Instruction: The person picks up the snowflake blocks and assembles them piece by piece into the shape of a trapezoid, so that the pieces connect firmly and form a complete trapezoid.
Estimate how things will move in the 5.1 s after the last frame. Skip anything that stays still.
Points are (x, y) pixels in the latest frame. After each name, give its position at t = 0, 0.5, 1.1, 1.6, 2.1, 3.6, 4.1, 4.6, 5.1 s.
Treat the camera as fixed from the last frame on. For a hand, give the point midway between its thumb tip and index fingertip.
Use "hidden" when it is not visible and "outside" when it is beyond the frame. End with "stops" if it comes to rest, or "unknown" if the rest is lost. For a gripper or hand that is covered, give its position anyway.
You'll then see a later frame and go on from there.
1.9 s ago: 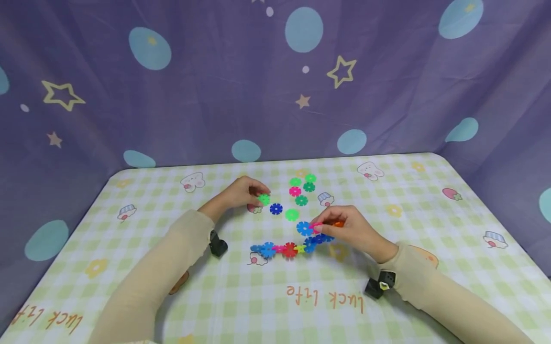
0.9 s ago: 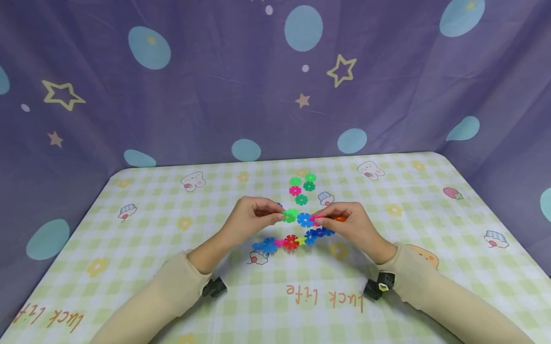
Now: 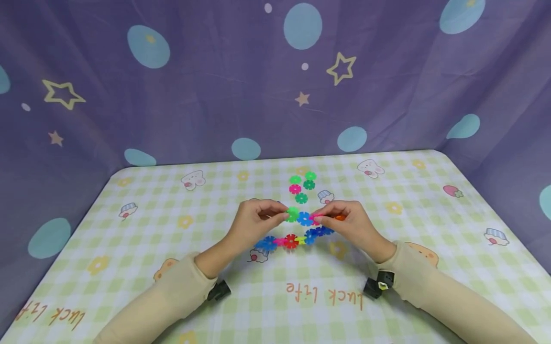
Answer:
dark blue snowflake block: (277, 206) (277, 206) (277, 206) (277, 206) (277, 206) (270, 209) (270, 209) (281, 217) (285, 216)
left hand: (280, 214) (283, 218) (284, 217) (271, 208) (266, 204) (265, 210) (265, 209) (274, 217) (277, 216)

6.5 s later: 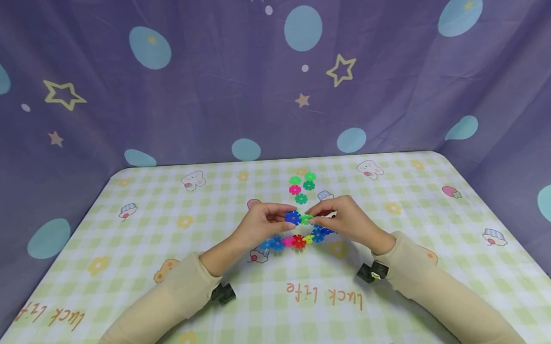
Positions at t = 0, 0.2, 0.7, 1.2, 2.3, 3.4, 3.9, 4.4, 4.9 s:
light green snowflake block: (307, 219) (306, 219) (307, 223) (310, 221) (317, 225) (314, 221) stops
dark blue snowflake block: (293, 218) (293, 219) (295, 221) (298, 221) (308, 220) (304, 216) stops
left hand: (287, 217) (288, 218) (289, 222) (291, 221) (285, 212) (279, 204) (282, 208) (284, 209) (282, 213)
right hand: (298, 220) (299, 219) (300, 222) (302, 223) (311, 223) (305, 220) stops

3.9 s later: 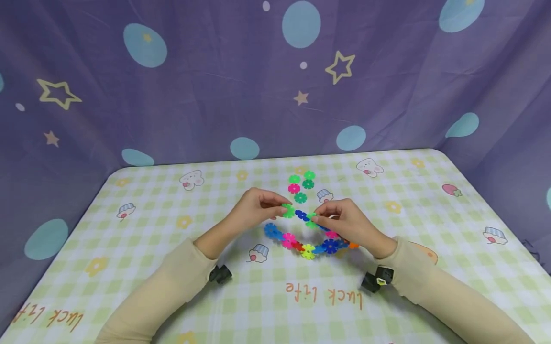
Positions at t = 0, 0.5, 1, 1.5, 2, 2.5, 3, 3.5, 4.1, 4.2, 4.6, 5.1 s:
multicolored snowflake block chain: (313, 242) (313, 242) (314, 242) (314, 242) (315, 242) (319, 255) (320, 257) (321, 256) (321, 253) (323, 253) (327, 250) (332, 244)
light green snowflake block: (312, 222) (310, 222) (311, 223) (312, 225) (314, 225) (320, 237) (322, 239) (322, 238) (319, 234) (320, 234) (323, 232) hidden
dark blue snowflake block: (301, 215) (300, 217) (301, 218) (302, 221) (303, 221) (309, 235) (313, 236) (312, 235) (308, 227) (308, 227) (312, 226) (318, 224)
light green snowflake block: (288, 210) (289, 212) (290, 214) (290, 218) (292, 218) (297, 233) (300, 235) (301, 232) (299, 226) (299, 225) (302, 222) (307, 219)
teal snowflake block: (300, 198) (300, 198) (300, 198) (300, 198) (300, 198) (300, 198) (300, 198) (300, 198) (297, 205) (298, 206) (293, 204) (289, 214)
left hand: (280, 208) (283, 209) (280, 213) (281, 217) (284, 216) (278, 200) (289, 196) (292, 198) (292, 207) (292, 208) (288, 205) (284, 215)
right hand: (303, 219) (301, 221) (302, 220) (302, 222) (303, 223) (309, 234) (313, 235) (311, 232) (300, 227) (299, 226) (301, 223) (304, 221)

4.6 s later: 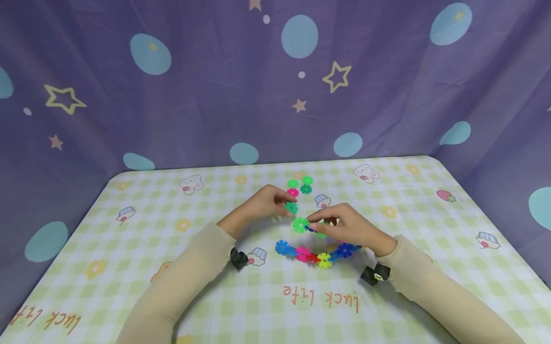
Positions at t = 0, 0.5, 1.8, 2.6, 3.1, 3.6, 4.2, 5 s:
multicolored snowflake block chain: (325, 252) (329, 246) (331, 243) (331, 241) (334, 240) (332, 250) stops
light green snowflake block: (320, 234) hidden hidden hidden (339, 229) (333, 235) stops
dark blue snowflake block: (310, 228) (316, 227) (323, 233) (326, 236) (331, 225) hidden hidden (325, 228)
light green snowflake block: (300, 225) (305, 222) (311, 227) (312, 228) (319, 222) (316, 229) (313, 227) (315, 223)
teal snowflake block: (291, 207) (288, 216) (298, 225) (301, 226) (310, 217) (306, 226) (302, 223) (305, 217)
left hand: (286, 209) (282, 218) (293, 225) (295, 227) (277, 198) (279, 190) (284, 193) unknown
right hand: (299, 226) (302, 223) (304, 228) (305, 230) (313, 220) (308, 226) (303, 224) (305, 219)

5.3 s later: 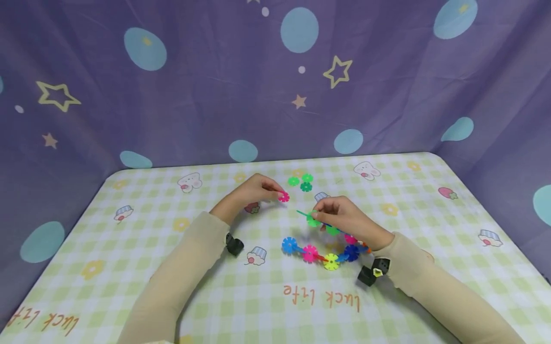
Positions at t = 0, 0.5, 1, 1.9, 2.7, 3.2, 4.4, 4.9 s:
multicolored snowflake block chain: (332, 247) (331, 247) (331, 247) (331, 247) (332, 246) (332, 246) (324, 273) (324, 272)
light green snowflake block: (332, 229) (331, 227) (331, 228) (331, 228) (332, 227) (333, 229) (328, 254) (329, 252)
dark blue snowflake block: (324, 225) (322, 222) (322, 222) (322, 223) (323, 222) (323, 223) (321, 244) (324, 242)
light green snowflake block: (313, 220) (312, 217) (311, 218) (311, 218) (312, 217) (312, 218) (312, 235) (317, 230)
teal snowflake block: (303, 213) (301, 210) (301, 212) (301, 213) (303, 213) (304, 214) (306, 225) (311, 220)
pink snowflake block: (283, 197) (286, 205) (288, 207) (289, 207) (292, 207) (293, 209) (298, 216) (306, 211)
left hand: (275, 195) (276, 203) (278, 204) (278, 204) (282, 204) (284, 206) (291, 209) (286, 189)

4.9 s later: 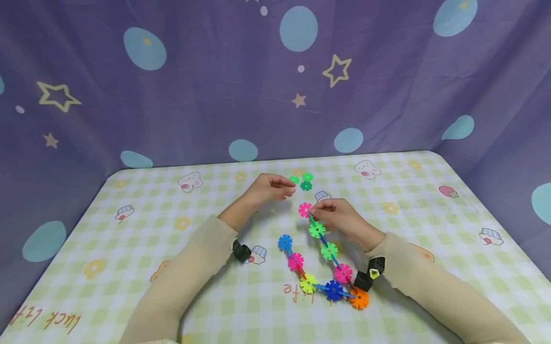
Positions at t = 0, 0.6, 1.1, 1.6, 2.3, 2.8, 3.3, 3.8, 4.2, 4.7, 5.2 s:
multicolored snowflake block chain: (324, 271) (325, 274) (325, 273) (310, 268) (300, 260) (296, 257) (283, 248) (278, 249) (275, 245) (276, 248) hidden
light green snowflake block: (329, 251) (331, 254) (333, 254) (321, 251) (311, 245) (305, 244) (293, 238) (288, 240) (283, 239) (284, 242) hidden
dark blue snowflake block: (324, 241) (326, 243) (327, 242) (319, 239) (310, 233) (305, 232) (297, 229) (294, 230) (290, 232) (292, 235) hidden
light green snowflake block: (317, 229) (321, 232) (322, 231) (318, 227) (310, 221) (306, 220) (302, 218) (301, 222) (299, 224) (301, 229) hidden
teal snowflake block: (311, 219) (315, 221) (317, 220) (316, 216) (310, 209) (307, 209) (305, 209) (307, 214) (308, 218) (311, 222) hidden
pink snowflake block: (306, 210) (310, 212) (313, 211) (314, 205) (310, 199) (309, 198) (311, 198) (314, 204) (317, 212) (320, 217) hidden
light green snowflake block: (294, 180) (294, 181) (293, 183) (283, 191) (294, 205) (296, 204) (299, 201) (301, 205) (305, 209) (308, 214) (308, 216)
left hand: (285, 188) (284, 179) (284, 181) (276, 191) (282, 205) (287, 206) (289, 204) (291, 207) (294, 211) (297, 217) (298, 218)
right hand: (300, 212) (307, 213) (306, 210) (308, 206) (303, 202) (302, 201) (304, 202) (307, 204) (310, 212) (312, 217) unknown

